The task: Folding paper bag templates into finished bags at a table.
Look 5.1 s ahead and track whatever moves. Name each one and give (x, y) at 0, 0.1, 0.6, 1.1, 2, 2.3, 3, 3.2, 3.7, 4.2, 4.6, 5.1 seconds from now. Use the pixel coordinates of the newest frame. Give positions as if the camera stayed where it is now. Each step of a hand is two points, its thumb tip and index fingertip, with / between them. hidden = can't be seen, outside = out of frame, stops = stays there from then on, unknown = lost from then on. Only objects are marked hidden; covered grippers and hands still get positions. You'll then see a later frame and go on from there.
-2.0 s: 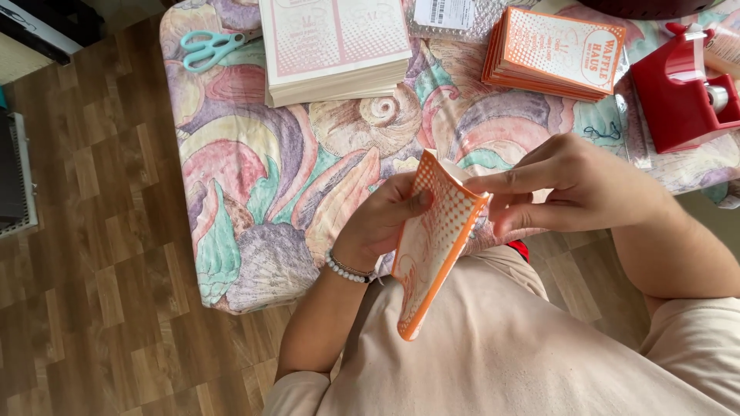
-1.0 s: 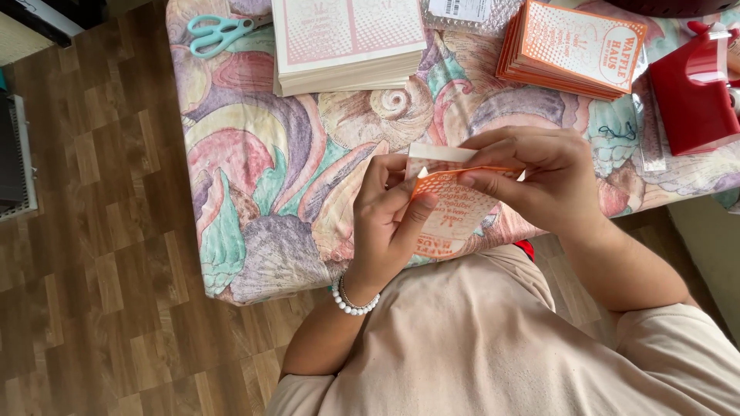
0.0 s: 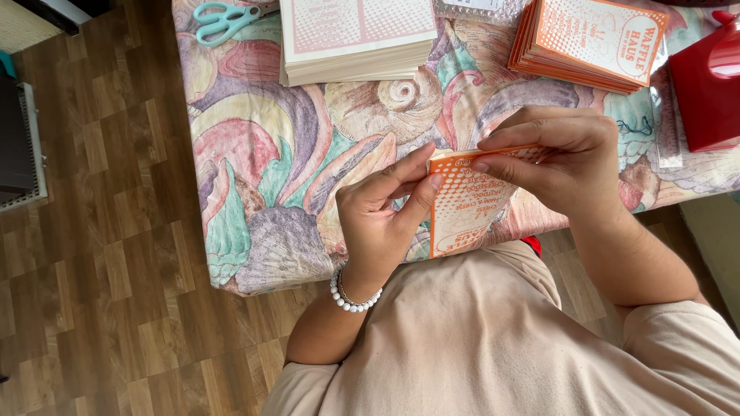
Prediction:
orange and white printed paper bag: (468, 201) (468, 200) (472, 196) (465, 207) (458, 202) (448, 184) (444, 201) (443, 203) (427, 119) (428, 132) (455, 146) (457, 143)
left hand: (436, 178)/(425, 146) (440, 178)/(428, 144) (441, 176)/(430, 151) (420, 179)/(413, 162) (410, 177)/(408, 165) (409, 169)/(408, 160) (394, 157)/(389, 148) (390, 158)/(385, 148) (375, 141)/(372, 134) (371, 155)/(365, 152) (387, 183)/(379, 176) (408, 181)/(409, 145)
right hand: (471, 163)/(483, 149) (473, 164)/(485, 150) (484, 175)/(503, 121) (506, 183)/(520, 140) (509, 153)/(519, 139) (489, 151)/(498, 139) (505, 154)/(500, 99) (491, 126)/(497, 64) (388, 172)/(414, 142) (397, 170)/(394, 165) (428, 183)/(426, 183) (443, 186)/(434, 184)

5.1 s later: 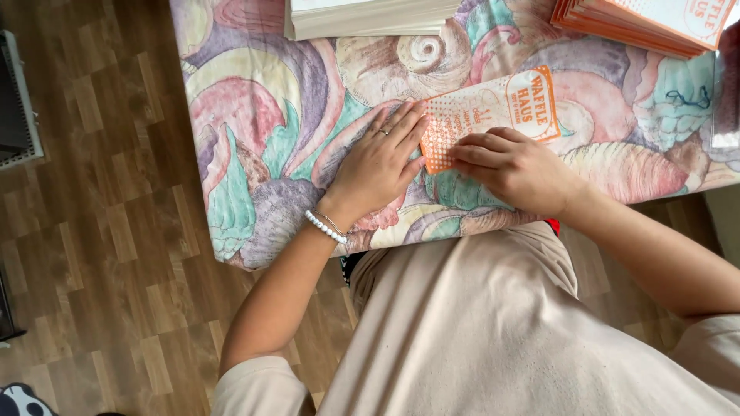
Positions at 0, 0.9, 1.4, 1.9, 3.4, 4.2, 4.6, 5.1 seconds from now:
orange and white printed paper bag: (488, 118) (487, 117) (477, 126) (486, 124) (489, 124) outside outside outside
left hand: (428, 159)/(431, 118) (440, 171)/(429, 114) (435, 159)/(436, 109) (435, 157)/(435, 110) (440, 167)/(455, 107) (319, 38)/outside (279, 47)/(259, 2) (348, 3)/(339, 5)
right hand: (469, 168)/(458, 164) (502, 156)/(496, 159) (483, 119)/(468, 93) (507, 106)/(498, 75) (507, 81)/(513, 66) outside outside outside

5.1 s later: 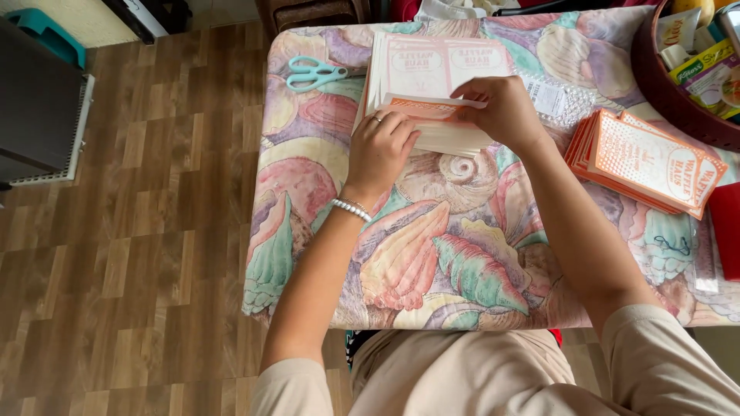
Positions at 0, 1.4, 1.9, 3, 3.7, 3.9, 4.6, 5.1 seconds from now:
white pink-printed paper bag template sheets: (442, 79) (443, 82) (441, 77) (481, 204) (484, 197) (488, 191) (487, 186) (493, 193)
left hand: (417, 130)/(411, 130) (428, 121)/(422, 129) (427, 116)/(425, 122) (446, 226)/(439, 209) (448, 212)/(439, 202) (451, 209)/(438, 202) (418, 204)/(419, 212) (421, 208)/(410, 244)
right hand: (458, 110)/(456, 102) (467, 102)/(460, 100) (456, 127)/(452, 100) (522, 249)/(595, 171) (509, 218)/(538, 203) (520, 209)/(542, 202) (525, 197)/(534, 207) (539, 201)/(543, 200)

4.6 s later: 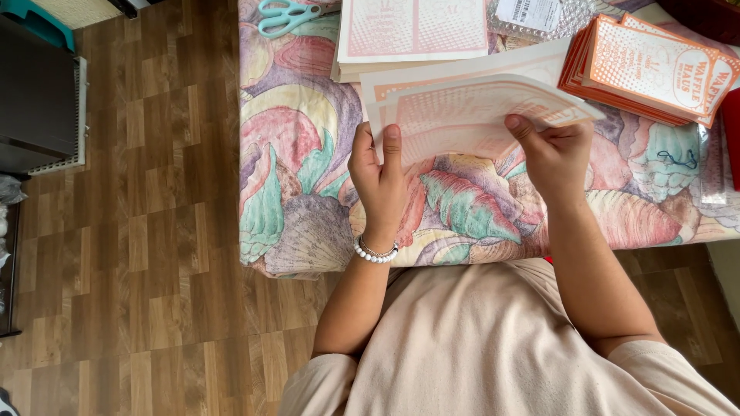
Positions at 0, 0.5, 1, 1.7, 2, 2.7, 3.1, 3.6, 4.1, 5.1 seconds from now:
white pink-printed paper bag template sheets: (468, 110) (472, 114) (475, 111) (475, 125) (488, 128) (466, 142) (461, 142) (465, 139) (472, 151) (463, 188)
left hand: (388, 129)/(391, 138) (385, 128)/(380, 169) (389, 149)/(397, 122) (399, 131)/(406, 125) (417, 119)/(428, 112) (409, 144)/(387, 122) (392, 144)/(388, 143) (386, 146)/(394, 145) (382, 148)/(381, 174) (393, 148)/(400, 142)
right hand: (506, 114)/(515, 123) (519, 115)/(523, 113) (505, 120)/(519, 109) (503, 136)/(527, 107) (477, 149)/(530, 38) (518, 132)/(526, 132) (512, 133)/(524, 131) (516, 135)/(525, 136) (538, 132)/(551, 116) (434, 142)/(428, 136)

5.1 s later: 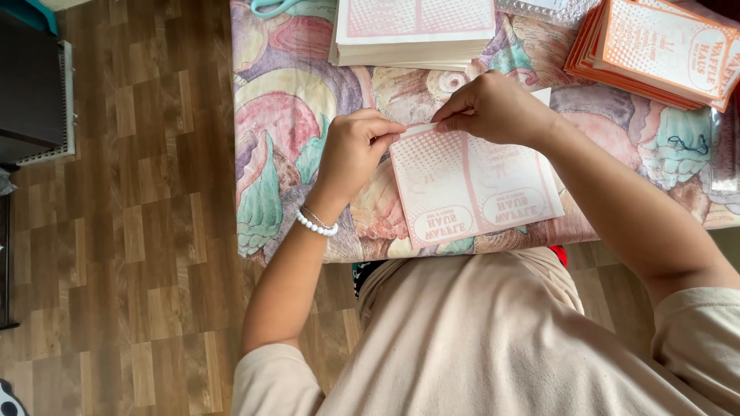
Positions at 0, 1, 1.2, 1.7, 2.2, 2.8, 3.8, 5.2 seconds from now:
left hand: (397, 134)/(405, 127) (392, 139)/(410, 135) (396, 137)/(404, 142) (400, 139)/(405, 139) (383, 152)/(401, 142) (414, 170)/(428, 128) (427, 153)/(439, 129) (444, 146)/(464, 122)
right hand: (440, 128)/(434, 121) (471, 127)/(468, 130) (467, 134)/(461, 131) (465, 136)/(435, 130) (460, 138)/(430, 130) (463, 135)/(450, 126) (486, 131)/(473, 124) (506, 122)/(485, 118)

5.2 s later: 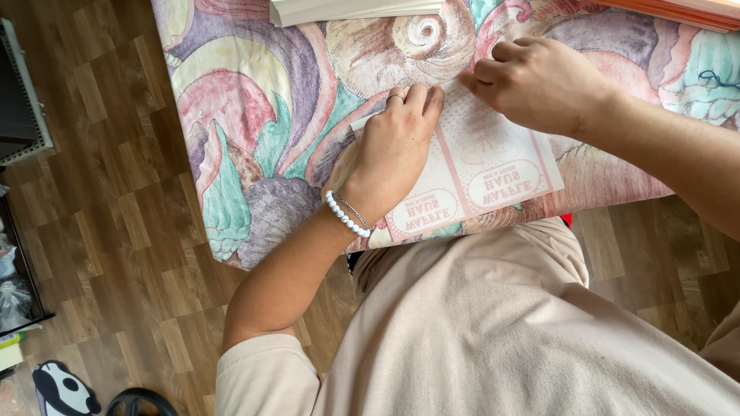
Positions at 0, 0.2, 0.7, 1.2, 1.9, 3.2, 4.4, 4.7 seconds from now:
white pink-printed paper bag template sheets: (451, 159) (448, 158) (455, 156) (458, 151) (462, 150) (458, 89) (427, 187) (413, 179)
left hand: (416, 121)/(436, 88) (414, 121)/(446, 81) (439, 116)/(444, 108) (445, 106)/(459, 92) (453, 102)/(474, 68) (362, 120)/(374, 123) (370, 169)/(387, 180) (355, 164)/(369, 165)
right hand: (490, 80)/(464, 77) (480, 85)/(454, 78) (515, 67)/(518, 76) (526, 60)/(526, 71) (538, 69)/(520, 59) (511, 86)/(545, 41) (359, 136)/(284, 14) (339, 130)/(266, 32)

